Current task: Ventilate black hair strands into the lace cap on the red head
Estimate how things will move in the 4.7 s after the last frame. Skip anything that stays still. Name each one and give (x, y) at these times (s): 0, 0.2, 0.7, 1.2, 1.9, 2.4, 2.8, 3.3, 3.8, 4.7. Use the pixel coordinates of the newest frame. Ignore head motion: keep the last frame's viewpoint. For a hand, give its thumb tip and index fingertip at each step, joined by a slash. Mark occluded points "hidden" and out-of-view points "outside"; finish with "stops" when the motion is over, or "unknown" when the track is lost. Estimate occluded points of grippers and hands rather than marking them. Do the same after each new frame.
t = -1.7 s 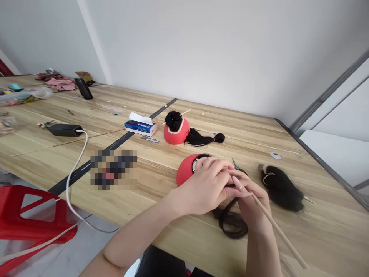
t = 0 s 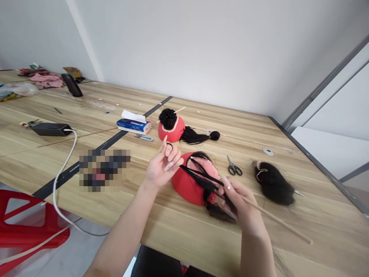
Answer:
long wooden stick: (271, 216) (274, 197) (255, 185) (244, 176) (254, 176) (336, 224) (257, 181) (254, 177) (307, 186) (256, 165)
thin lock of black hair: (199, 174) (205, 169) (178, 185) (188, 191) (185, 191) (185, 191) (221, 165) (212, 151) (206, 177) (205, 161)
left hand: (167, 142)/(167, 157) (158, 140)/(158, 151) (166, 151)/(153, 168) (185, 164)/(171, 174) (186, 159)/(174, 170) (187, 159)/(177, 171) (218, 151)/(223, 166) (205, 129)/(188, 152) (227, 148)/(222, 164) (216, 133)/(208, 152)
right hand: (223, 183)/(221, 197) (257, 177)/(234, 185) (248, 169)/(230, 179) (223, 171)/(219, 176) (251, 170)/(247, 171) (325, 192)/(298, 188) (224, 163)/(224, 148) (235, 156)/(232, 156) (274, 158)/(265, 144) (232, 160)/(232, 148)

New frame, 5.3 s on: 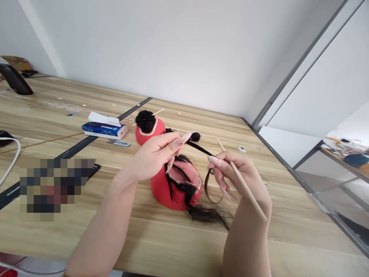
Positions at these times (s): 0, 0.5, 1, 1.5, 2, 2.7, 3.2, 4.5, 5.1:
long wooden stick: (241, 179) (265, 160) (296, 168) (221, 172) (231, 175) (242, 169) (226, 173) (250, 174) (248, 179)
thin lock of black hair: (199, 148) (213, 146) (212, 161) (189, 187) (190, 191) (185, 168) (185, 163) (198, 158) (194, 158)
left hand: (188, 140)/(176, 157) (192, 149)/(190, 163) (163, 162)/(162, 166) (205, 163)/(203, 162) (204, 163)/(210, 172) (189, 128)/(179, 153) (175, 125)/(172, 142) (175, 125)/(162, 148) (164, 121)/(158, 142)
right hand: (213, 161)/(213, 171) (249, 140)/(247, 140) (267, 141)/(266, 151) (199, 155)/(197, 166) (205, 158)/(205, 170) (204, 154)/(194, 166) (191, 161)/(189, 175) (219, 160)/(219, 171) (218, 166)/(209, 171)

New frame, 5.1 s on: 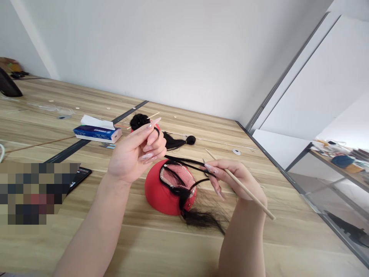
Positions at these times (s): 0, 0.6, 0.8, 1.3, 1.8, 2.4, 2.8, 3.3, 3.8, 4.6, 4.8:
long wooden stick: (239, 182) (222, 178) (219, 174) (210, 167) (211, 163) (228, 163) (240, 162) (199, 181) (201, 179) (215, 169) (225, 165)
thin lock of black hair: (186, 162) (183, 155) (184, 154) (183, 157) (181, 155) (184, 154) (164, 160) (174, 168) (174, 168) (186, 155) (188, 152)
left hand: (156, 126)/(150, 147) (157, 128)/(149, 150) (161, 130)/(151, 151) (167, 129)/(158, 149) (161, 126)/(158, 146) (154, 123)/(151, 143) (161, 126)/(156, 145) (183, 143)/(174, 162) (180, 141)/(171, 163) (179, 137)/(169, 156) (174, 135)/(164, 155)
right hand: (210, 169)/(202, 175) (199, 160)/(195, 166) (200, 156)/(200, 168) (199, 153)/(199, 161) (202, 154)/(201, 158) (212, 152)/(214, 157) (226, 156)/(227, 151) (178, 164)/(173, 163) (178, 166)/(175, 161) (199, 154)/(195, 148) (209, 152)/(208, 151)

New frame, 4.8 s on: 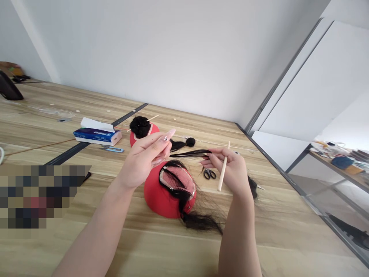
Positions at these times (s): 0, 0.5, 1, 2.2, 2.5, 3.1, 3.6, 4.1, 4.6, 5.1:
long wooden stick: (224, 166) (234, 167) (238, 166) (219, 180) (214, 176) (226, 166) (236, 163) (212, 173) (208, 177) (212, 178)
thin lock of black hair: (187, 154) (193, 154) (172, 161) (192, 158) (189, 167) (185, 156) (191, 157) (182, 173) (183, 160) (188, 160)
left hand: (173, 137)/(164, 157) (173, 138)/(167, 156) (166, 134)/(165, 153) (188, 150)/(189, 167) (179, 145)/(176, 166) (165, 135)/(161, 155) (171, 138)/(161, 157) (187, 151)/(184, 164) (185, 150)/(182, 165) (187, 149)/(185, 165)
right hand: (208, 153)/(207, 153) (219, 158)/(219, 159) (223, 162)/(225, 154) (195, 164)/(194, 161) (193, 164)/(195, 167) (210, 158)/(213, 163) (223, 158)/(224, 162) (193, 167)/(192, 152) (191, 158)/(181, 153) (190, 163)/(182, 150)

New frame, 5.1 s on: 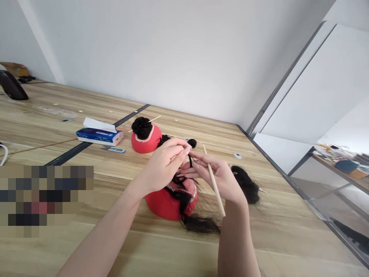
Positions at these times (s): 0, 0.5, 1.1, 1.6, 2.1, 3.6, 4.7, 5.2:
long wooden stick: (214, 180) (215, 182) (215, 176) (228, 170) (228, 169) (258, 178) (258, 182) (219, 187)
thin lock of black hair: (190, 162) (191, 161) (186, 159) (193, 157) (194, 161) (207, 164) (157, 161) (196, 169)
left hand: (189, 151)/(187, 167) (189, 151)/(184, 169) (180, 142)/(171, 160) (176, 137)/(169, 157) (183, 144)/(179, 158) (189, 158)/(175, 172) (156, 132)/(149, 149) (194, 163)/(192, 177)
right hand: (193, 165)/(184, 151) (192, 166)/(183, 155) (197, 160)/(191, 157) (214, 158)/(210, 156) (216, 161)/(212, 156) (235, 163)/(238, 163) (240, 171)/(241, 168) (200, 173)/(195, 161)

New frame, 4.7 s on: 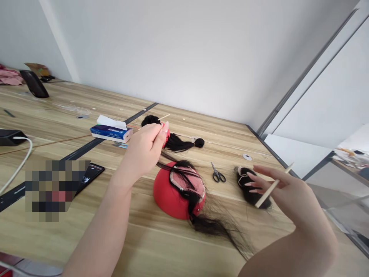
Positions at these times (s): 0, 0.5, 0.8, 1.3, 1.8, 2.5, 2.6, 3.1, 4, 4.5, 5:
long wooden stick: (274, 185) (233, 189) (241, 196) (243, 195) (242, 188) (238, 186) (237, 186) (235, 195) (232, 184) (230, 182) (234, 179)
thin lock of black hair: (169, 159) (208, 169) (209, 169) (215, 164) (217, 162) (216, 163) (216, 163) (213, 166) (214, 179) (214, 179) hidden
left hand: (168, 130)/(161, 147) (208, 162)/(204, 177) (209, 162)/(207, 177) (212, 163)/(212, 183) (212, 163)/(211, 185) (213, 164)/(211, 185) (213, 163)/(210, 184) (212, 163)/(210, 182) (215, 164)/(203, 186) (216, 164)/(206, 186) (217, 163)/(202, 181)
right hand: (254, 173)/(254, 170) (212, 173)/(207, 161) (215, 172)/(207, 164) (216, 171)/(212, 156) (219, 166)/(216, 158) (219, 166)/(213, 160) (219, 166)/(211, 160) (213, 174)/(205, 160) (216, 170)/(210, 162) (215, 169)/(209, 165) (218, 167)/(213, 163)

